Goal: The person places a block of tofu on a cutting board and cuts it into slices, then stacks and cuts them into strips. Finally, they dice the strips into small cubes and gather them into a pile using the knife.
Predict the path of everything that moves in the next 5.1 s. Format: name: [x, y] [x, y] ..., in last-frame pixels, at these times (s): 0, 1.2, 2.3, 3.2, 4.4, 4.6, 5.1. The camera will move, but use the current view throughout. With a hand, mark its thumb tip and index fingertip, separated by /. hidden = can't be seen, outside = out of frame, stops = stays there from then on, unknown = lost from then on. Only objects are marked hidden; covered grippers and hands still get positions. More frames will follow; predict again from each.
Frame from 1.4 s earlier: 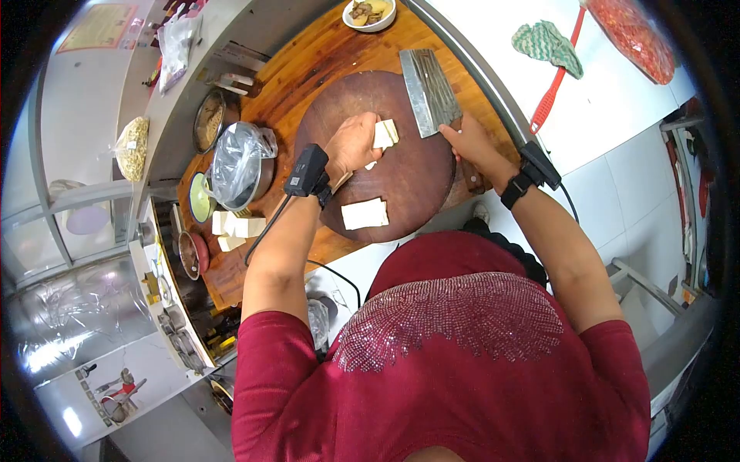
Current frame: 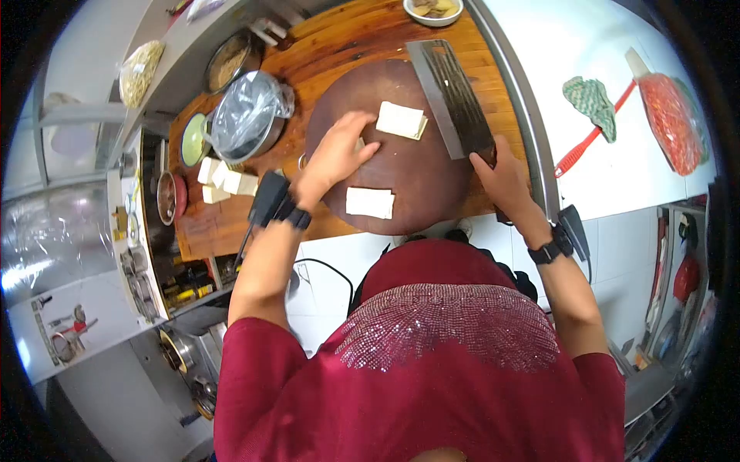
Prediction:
steel cleaver: [456, 109] [368, 165] [371, 168] [374, 169] [368, 173] [369, 174] [375, 168]
stack of tofu slices: [360, 144] [365, 164] [372, 165] [373, 164] [379, 163] [378, 165] [389, 148]
left hand: [374, 149]/[375, 117] [351, 169]/[354, 158] [354, 173]/[359, 160] [354, 175]/[358, 167] stops
right hand: [474, 154]/[486, 143] [409, 194]/[413, 185] [418, 193]/[418, 186] [416, 202]/[418, 191] [411, 201]/[415, 189] [412, 203]/[415, 190] [417, 196]/[420, 185]

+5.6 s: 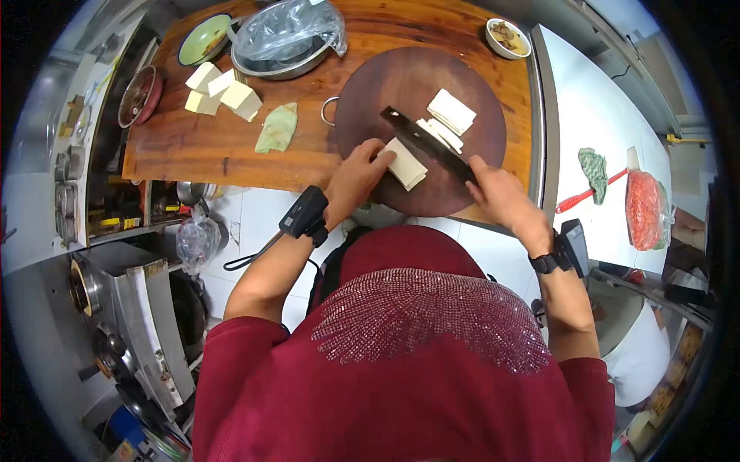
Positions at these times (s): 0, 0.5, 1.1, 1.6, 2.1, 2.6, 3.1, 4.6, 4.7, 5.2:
steel cleaver: [434, 148] [441, 162] [427, 162] [432, 170] [437, 172] [428, 161] [421, 166] [433, 174] [434, 175] [424, 175]
stack of tofu slices: [402, 163] [414, 163] [414, 163] [416, 163] [415, 163] [415, 162] [418, 159] stops
left hand: [383, 173]/[390, 157] [403, 167]/[412, 155] [403, 165]/[410, 155] [404, 165]/[407, 156] [404, 169]/[407, 161] [403, 167]/[406, 162] [401, 168]/[404, 161] [399, 176]/[404, 170] stops
right hand: [470, 183]/[476, 171] [479, 203]/[485, 194] [460, 204]/[467, 195] [467, 214]/[472, 204] [482, 218]/[479, 208] [470, 203]/[473, 196] [455, 205]/[461, 195] [474, 214]/[481, 205] [476, 214]/[482, 204] [459, 214]/[465, 207]

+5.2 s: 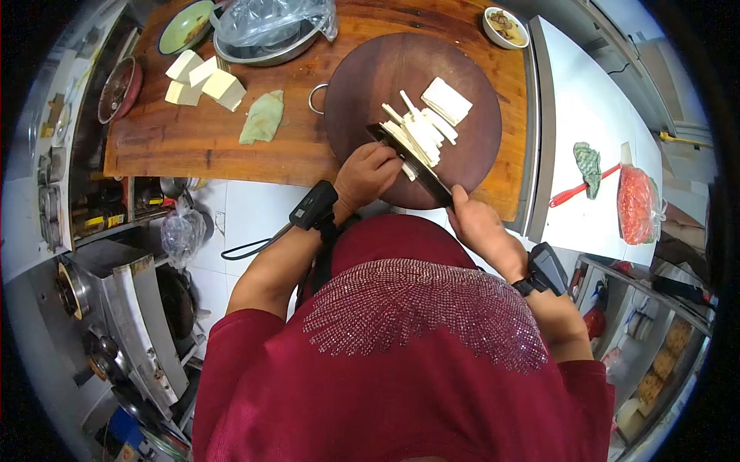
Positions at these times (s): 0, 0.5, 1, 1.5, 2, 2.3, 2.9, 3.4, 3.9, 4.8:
steel cleaver: [417, 167] [449, 175] [441, 185] [424, 199] [471, 230] [479, 237] [508, 211] [512, 216] [502, 174] [476, 137]
stack of tofu slices: [446, 102] [446, 102] [446, 102] [446, 102] [441, 106] [435, 76] [431, 56] stops
stack of tofu slices: [432, 126] [432, 126] [432, 126] [442, 134] [435, 129] [435, 129] [446, 135] hidden hidden hidden
stack of tofu slices: [413, 146] [410, 143] [416, 149] [414, 150] [407, 145] [407, 145] [407, 145] [418, 147] [416, 147] [403, 126]
left hand: [394, 171]/[400, 163] [387, 173]/[399, 163] [415, 163]/[442, 127] [422, 148]/[451, 124] [446, 117]/[451, 99] [442, 90]/[441, 70] [444, 139]/[455, 129] [400, 167]/[458, 137] [407, 168]/[441, 131] [367, 133]/[367, 117]
right hand: [453, 207]/[459, 201] [473, 208]/[473, 189] [471, 224]/[462, 199] [463, 242]/[455, 223] [486, 292]/[493, 275] [481, 298]/[492, 285] [496, 270]/[509, 257] [499, 275]/[512, 263] [503, 237]/[514, 220] [491, 183]/[495, 162]

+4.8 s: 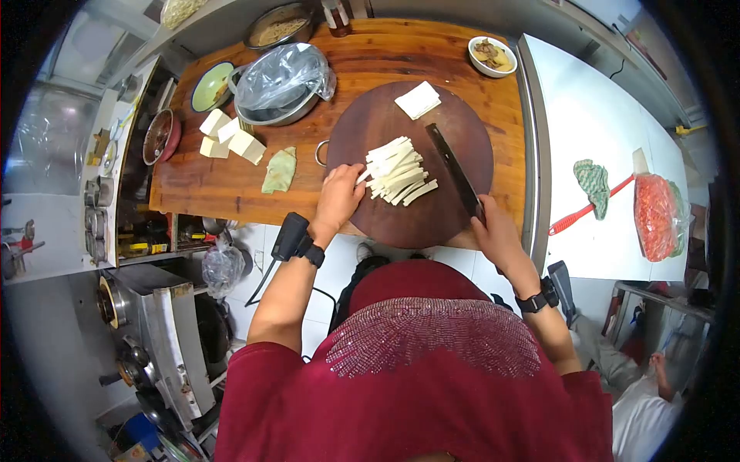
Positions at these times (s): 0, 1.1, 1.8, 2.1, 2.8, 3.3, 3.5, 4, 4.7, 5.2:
steel cleaver: [457, 174] [433, 165] [422, 165] [420, 166] [417, 167] [408, 159] [411, 164] [407, 166] [407, 168] [403, 160]
left hand: [360, 182]/[360, 168] [377, 146]/[372, 137] [396, 151]/[394, 140] [395, 151]/[395, 143] [398, 151]/[397, 146] [393, 148]/[391, 143] [394, 152]/[392, 145] [388, 154]/[389, 148] [384, 152]/[382, 147] [383, 152]/[382, 148]
right hand: [475, 218]/[478, 197] [452, 209]/[456, 188] [452, 212]/[449, 176] [452, 209]/[442, 166] [451, 214]/[437, 169] [453, 216]/[434, 171] [446, 217]/[429, 177] [449, 216]/[427, 173] [442, 215]/[427, 170] [440, 206]/[421, 167]

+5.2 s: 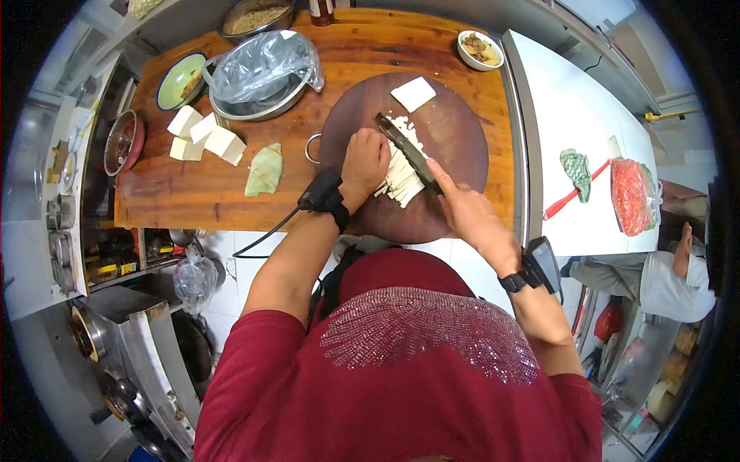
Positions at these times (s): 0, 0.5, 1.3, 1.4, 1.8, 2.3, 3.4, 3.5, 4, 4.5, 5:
steel cleaver: [412, 155] [407, 160] [403, 159] [403, 155] [401, 162] [405, 165] [397, 164] [397, 160] [394, 169] [402, 181] [396, 176]
stack of tofu slices: [401, 172] [402, 170] [399, 170] [399, 169] [400, 168] [398, 166] [396, 162] stops
left hand: [384, 146]/[383, 142] [384, 149]/[383, 143] [382, 151]/[380, 146] [379, 148]/[376, 144] [381, 153]/[378, 148] [377, 152]/[373, 148] [378, 159]/[374, 154] [373, 155]/[369, 151] [377, 162]/[374, 158] [377, 168]/[371, 165] [370, 169]/[366, 166]
right hand: [451, 200]/[433, 161] [441, 207]/[429, 167] [442, 204]/[424, 166] [446, 200]/[424, 160] [442, 210]/[420, 171] [453, 212]/[429, 168] [440, 203]/[414, 166] [444, 204]/[419, 165] [433, 214]/[414, 176] [448, 225]/[423, 183] [446, 221]/[418, 181]

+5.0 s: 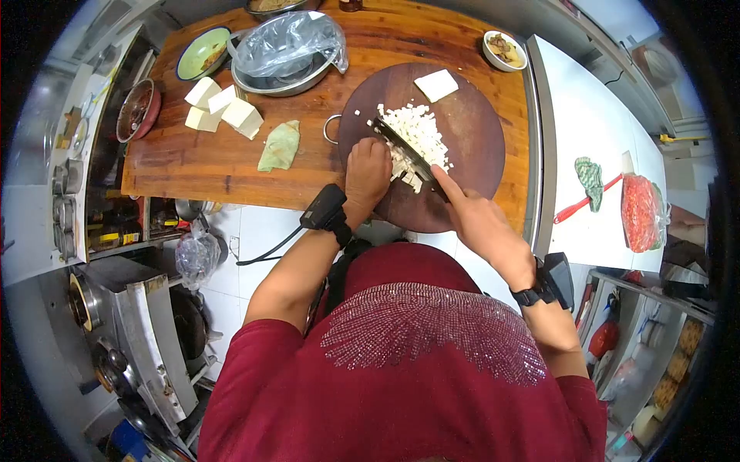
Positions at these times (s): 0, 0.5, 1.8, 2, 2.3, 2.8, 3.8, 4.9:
steel cleaver: [415, 161] [412, 161] [408, 173] [408, 180] [409, 179] [410, 183] [459, 140] [457, 226]
stack of tofu slices: [413, 146] [414, 141] [413, 143] [413, 143] [413, 143] [413, 143] [428, 146] [414, 144]
left hand: [388, 152]/[384, 149] [392, 166]/[392, 161] [381, 181]/[383, 174] [379, 181]/[378, 174] [378, 177]/[377, 171] [357, 170]/[354, 157] [388, 110]/[416, 102] [385, 106]/[390, 99]
right hand: [461, 210]/[437, 167] [455, 209]/[435, 170] [444, 213]/[430, 176] [447, 221]/[430, 183] [447, 219]/[432, 181] [449, 221]/[434, 184] [488, 181]/[477, 157] [448, 265]/[471, 248]

